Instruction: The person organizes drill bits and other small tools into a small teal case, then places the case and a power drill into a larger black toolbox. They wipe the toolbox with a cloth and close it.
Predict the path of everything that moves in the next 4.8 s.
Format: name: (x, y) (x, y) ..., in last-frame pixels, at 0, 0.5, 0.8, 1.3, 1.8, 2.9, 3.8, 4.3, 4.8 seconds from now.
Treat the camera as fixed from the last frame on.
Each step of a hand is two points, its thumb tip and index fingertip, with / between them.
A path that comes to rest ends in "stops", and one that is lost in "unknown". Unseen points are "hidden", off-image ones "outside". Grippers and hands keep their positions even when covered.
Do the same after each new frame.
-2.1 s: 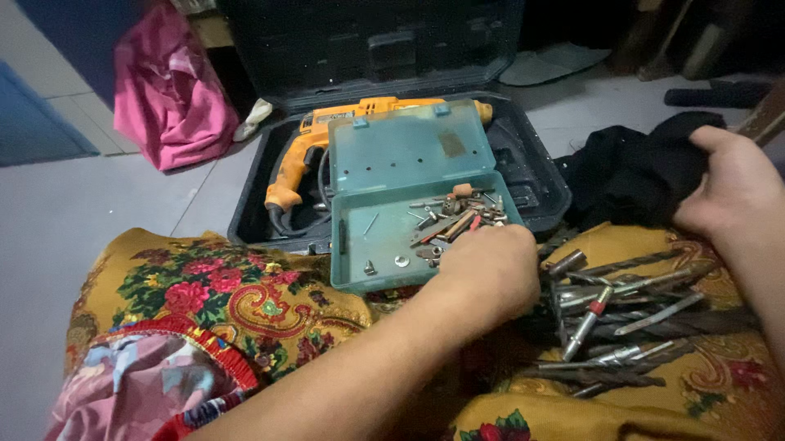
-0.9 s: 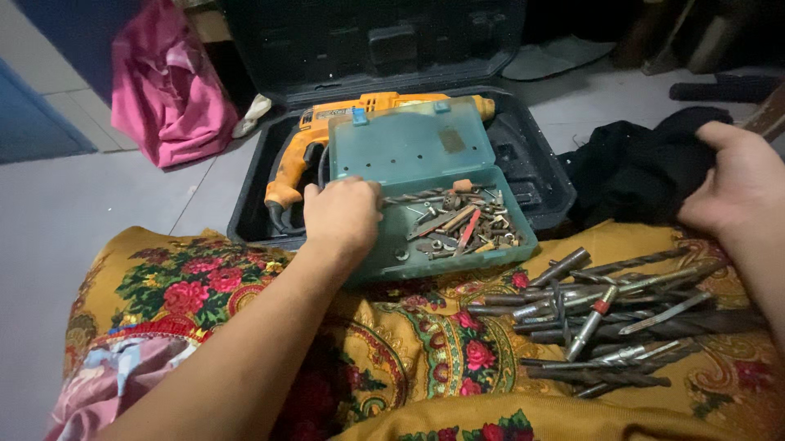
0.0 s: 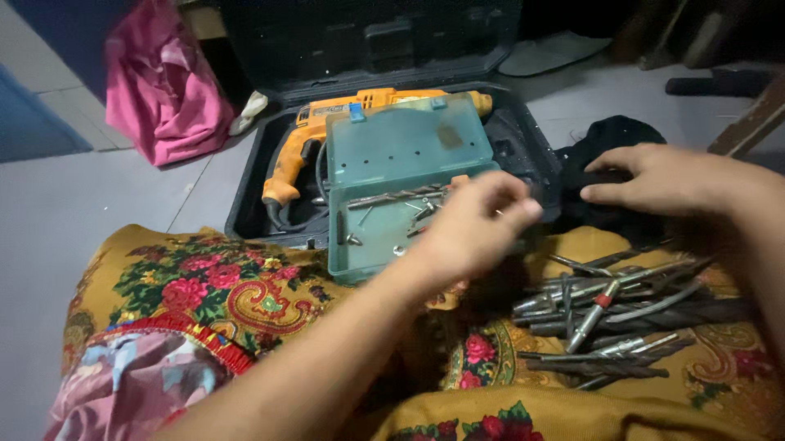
short dark metal bit: (454, 224) (399, 204) (401, 209) (392, 212) (374, 217) stops
thick silver twist drill bit: (558, 301) (558, 301) (558, 301) (558, 301) (563, 300) (395, 194) (383, 207) stops
thin silver drill bit: hidden hidden hidden hidden hidden hidden (464, 292) (406, 200) (385, 211)
left hand: (541, 209)/(532, 201) (392, 187)/(394, 195) (384, 211)/(380, 198) (417, 193)/(408, 187) (531, 318)/(513, 301) (362, 202)/(365, 196) (367, 197)/(344, 165) (335, 182)/(332, 183) (365, 204)/(343, 178)
right hand: (589, 199)/(604, 169) (528, 186)/(538, 167) (556, 283)/(543, 273) (640, 242)/(630, 242) (650, 285)/(649, 272) (433, 191)/(443, 184) (480, 301)/(484, 288) (444, 209)/(452, 201) (412, 216)/(418, 203)

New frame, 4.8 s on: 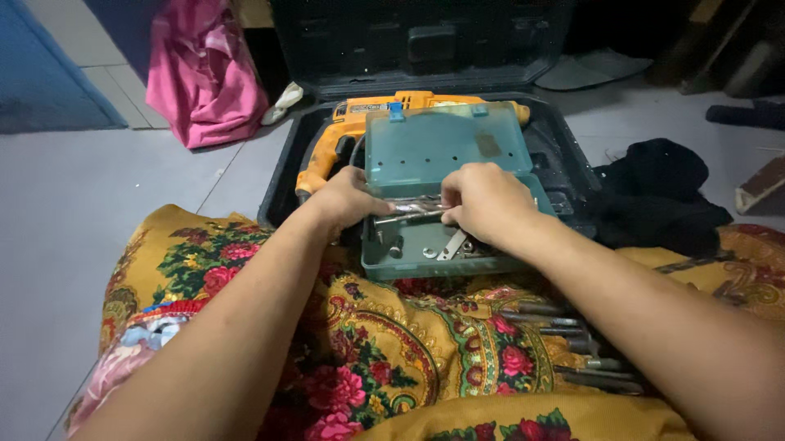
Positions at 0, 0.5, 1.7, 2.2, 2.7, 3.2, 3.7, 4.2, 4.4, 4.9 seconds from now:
thin silver drill bit: (415, 216) (420, 214) (406, 230) (412, 218) (420, 220) stops
thick dark drill bit: hidden hidden hidden hidden hidden hidden (499, 192) (405, 228) (403, 238) (414, 234)
left hand: (393, 206)/(371, 179) (400, 211)/(365, 179) (398, 205)/(361, 182) (401, 206)/(367, 183) (398, 221)/(366, 186) (396, 198)/(363, 185) (363, 155)/(371, 184) (372, 159)/(371, 189) (375, 168)/(372, 187) (374, 182)/(367, 184)
right hand: (442, 222)/(448, 209) (433, 217)/(444, 213) (410, 248)/(409, 229) (437, 215)/(437, 210) (668, 381)/(659, 347) (656, 380)/(634, 353) (555, 209)/(547, 180) (423, 237)/(416, 221) (422, 251)/(419, 232) (634, 318)/(613, 294)

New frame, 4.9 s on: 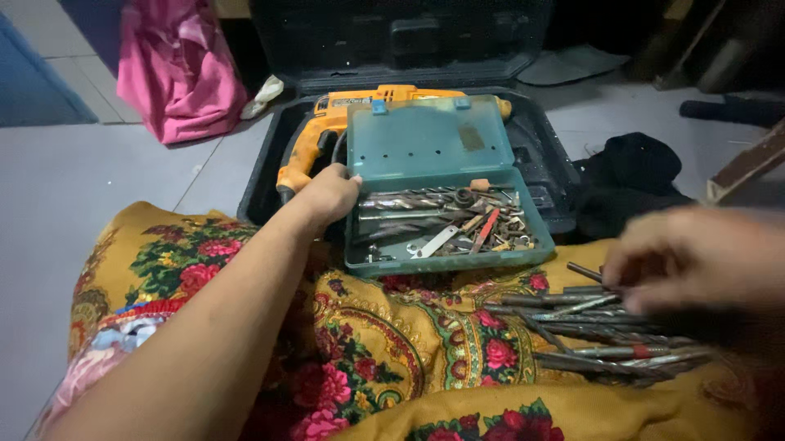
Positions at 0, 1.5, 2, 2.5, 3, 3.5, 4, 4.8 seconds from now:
small teal plastic case: (442, 185) (442, 184) (436, 183) (437, 179) (438, 179) (403, 156) (393, 154) (395, 156)
bunch of assorted metal bits: (607, 321) (583, 285) (417, 214) (414, 239) (403, 208) stops
left hand: (361, 176)/(353, 178) (358, 176)/(351, 177) (359, 172)/(357, 178) (361, 174)/(352, 177) (353, 174)/(345, 178) (332, 169)/(323, 168) (314, 145)/(324, 162) (316, 145)/(325, 153)
right hand: (616, 309)/(596, 286) (593, 307)/(568, 279) (452, 225)/(441, 216) (426, 251)/(410, 215) (496, 194)/(489, 179) (616, 253)/(596, 247) (498, 160)/(494, 152) (503, 263)/(509, 261)

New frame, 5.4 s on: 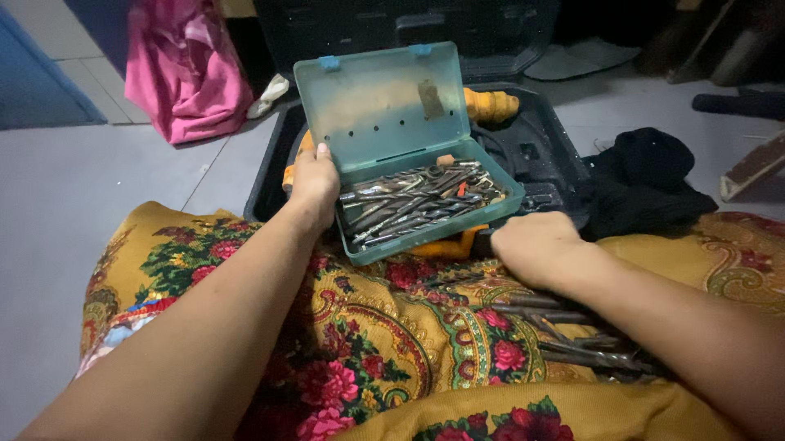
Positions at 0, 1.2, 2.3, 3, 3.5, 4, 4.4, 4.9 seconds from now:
small teal plastic case: (400, 154) (440, 168) (415, 160) (426, 162) stops
bunch of large dark drill bits: (558, 311) (558, 311) (558, 311) (558, 311) (567, 323) (564, 305) (584, 275) (475, 163)
left hand: (321, 146)/(329, 153) (353, 145)/(369, 156) (329, 141)/(344, 148) (338, 141)/(357, 146) (338, 143)/(354, 148) (344, 145)/(353, 149) stops
right hand: (514, 255)/(516, 255) (419, 203)/(420, 195) (423, 201)/(413, 192) (614, 360)/(587, 303) (588, 364)/(557, 300) (590, 346)/(576, 305) (613, 307)/(599, 282) (485, 189)/(504, 172)

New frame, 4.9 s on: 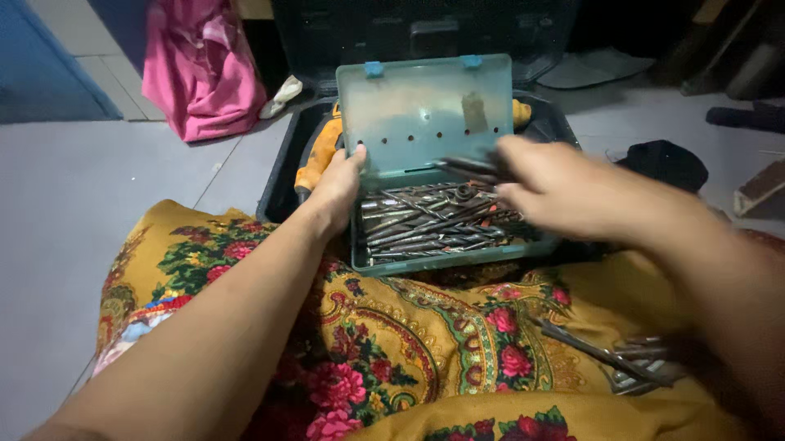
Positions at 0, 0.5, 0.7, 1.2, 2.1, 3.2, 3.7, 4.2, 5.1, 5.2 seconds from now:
small teal plastic case: (438, 168) (449, 176) stops
bunch of large dark drill bits: (488, 170) (412, 175) (413, 193) (419, 203) (434, 196) stops
bunch of dark and silver drill bits: (623, 360) (623, 360) (623, 360) (623, 360) (623, 360) (624, 369) (624, 373) (643, 351) (427, 229) (435, 227)
left hand: (359, 147)/(369, 152) (364, 156)/(383, 162) (363, 156)/(379, 167) stops
right hand: (497, 196)/(516, 180) (429, 189)/(421, 176) (435, 211)/(425, 181) (420, 245)/(431, 189) (472, 205)/(468, 191) (654, 418)/(648, 387) (657, 417)/(642, 386) (681, 374)/(680, 358) (430, 229)/(431, 213) (450, 218)/(454, 204)

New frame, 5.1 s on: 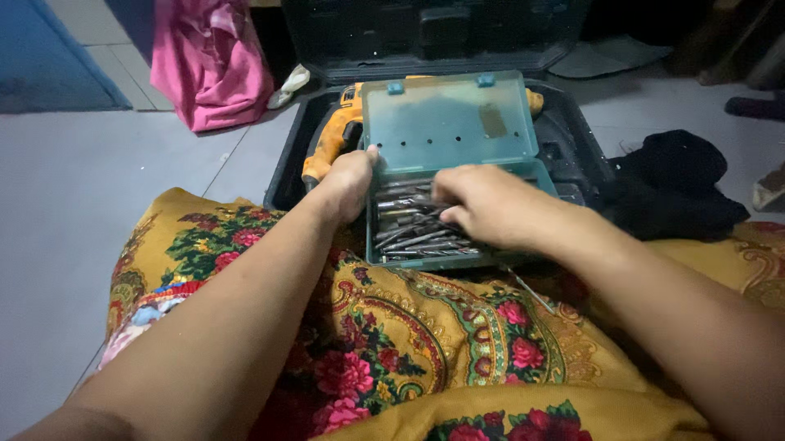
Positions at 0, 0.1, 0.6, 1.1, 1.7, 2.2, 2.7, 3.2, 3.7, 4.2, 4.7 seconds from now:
small teal plastic case: (456, 169) (457, 169) (457, 169) (457, 172) (454, 170) (454, 172) (454, 169) (455, 169) (455, 170) (391, 148) (384, 145)
small shiny drill bit: (530, 289) (530, 289) (530, 289) (530, 289) (519, 275) hidden hidden hidden hidden hidden hidden
left hand: (373, 144)/(391, 161) (374, 146)/(388, 162) (375, 144)/(389, 157) (376, 146)/(385, 166) (379, 142)/(389, 158) (377, 142)/(386, 160) (381, 140)/(386, 160) (375, 139)/(383, 158) (377, 147)/(387, 159) (313, 143)/(316, 150) (309, 140)/(313, 150)
right hand: (441, 216)/(442, 201) (462, 205)/(465, 191) (464, 221)/(438, 212) (537, 256)/(551, 264) (515, 274)/(530, 270) (481, 291)/(486, 285) (489, 311)/(470, 307) (529, 272)/(519, 279) (490, 142)/(486, 132) (500, 273)/(500, 270) (461, 293)/(467, 288)

